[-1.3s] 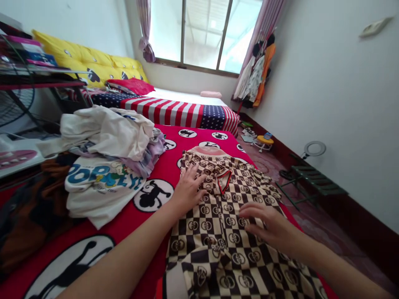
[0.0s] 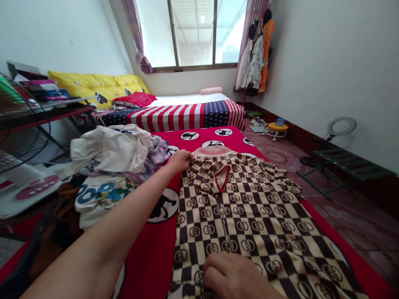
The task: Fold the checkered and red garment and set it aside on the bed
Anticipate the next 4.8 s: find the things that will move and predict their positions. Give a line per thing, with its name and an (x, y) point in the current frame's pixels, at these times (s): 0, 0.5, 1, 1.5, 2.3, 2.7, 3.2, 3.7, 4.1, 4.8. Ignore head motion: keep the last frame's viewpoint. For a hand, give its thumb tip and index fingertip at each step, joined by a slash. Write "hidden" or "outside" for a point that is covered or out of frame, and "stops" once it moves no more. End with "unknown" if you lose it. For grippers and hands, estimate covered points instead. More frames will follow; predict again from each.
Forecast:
checkered and red garment: (238, 218) (239, 218) (237, 210) (246, 215) (234, 234) (232, 237) (231, 234) (218, 215) (217, 207) (218, 203)
left hand: (188, 161)/(193, 160) (202, 177)/(202, 161) (225, 194)/(222, 179) (224, 194)/(224, 177) (225, 193)/(219, 169) (226, 203)/(229, 188) (222, 174)/(228, 171) (204, 173)/(208, 169) (210, 176)/(209, 175) (197, 174)/(206, 170)
right hand: (205, 281)/(210, 284) outside/(201, 290) (239, 243)/(231, 233) (290, 180)/(295, 189) (307, 241)/(298, 228) outside unknown

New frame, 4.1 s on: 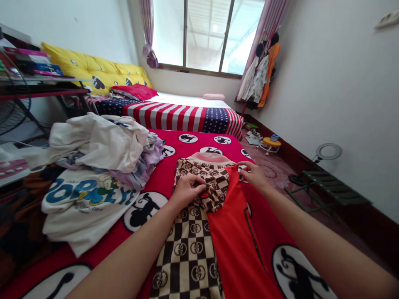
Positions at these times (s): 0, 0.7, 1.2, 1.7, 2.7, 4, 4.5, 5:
checkered and red garment: (209, 220) (209, 215) (206, 225) (207, 257) outside outside outside (208, 202)
left hand: (206, 185)/(205, 184) (192, 181)/(202, 178) (202, 197)/(209, 193) (201, 199)/(209, 190) unknown
right hand: (240, 172)/(236, 166) (233, 167)/(233, 164) (210, 189)/(211, 191) (222, 229)/(214, 216) outside unknown

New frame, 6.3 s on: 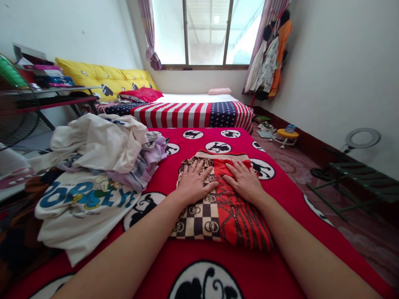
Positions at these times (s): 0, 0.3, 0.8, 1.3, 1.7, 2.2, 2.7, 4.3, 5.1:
checkered and red garment: (219, 202) (219, 202) (219, 202) (219, 200) (217, 197) (223, 192) (219, 199) (215, 193) (222, 190)

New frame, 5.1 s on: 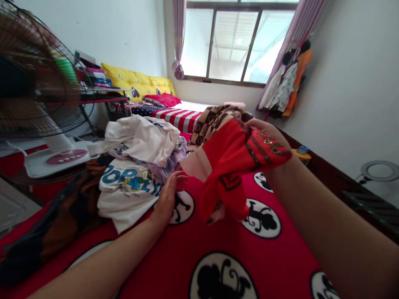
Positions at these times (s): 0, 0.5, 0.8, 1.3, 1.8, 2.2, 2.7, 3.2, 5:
checkered and red garment: (239, 195) (241, 195) (241, 195) (245, 192) (238, 194) (240, 195) (239, 194) (237, 194) (257, 151)
left hand: (173, 177)/(183, 173) (183, 178)/(190, 176) (195, 185)/(197, 178) (205, 199)/(205, 196) (197, 191)/(196, 193) (234, 172)/(230, 163) (237, 184)/(230, 170) (235, 180)/(231, 166) (211, 170)/(209, 164)

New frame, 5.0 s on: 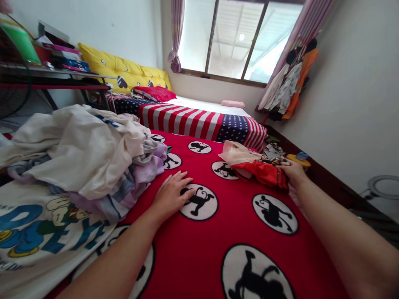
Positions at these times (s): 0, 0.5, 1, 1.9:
checkered and red garment: (257, 164) (243, 154) (245, 158) (247, 165)
right hand: (274, 168)/(278, 163) (238, 176)/(223, 170) unknown

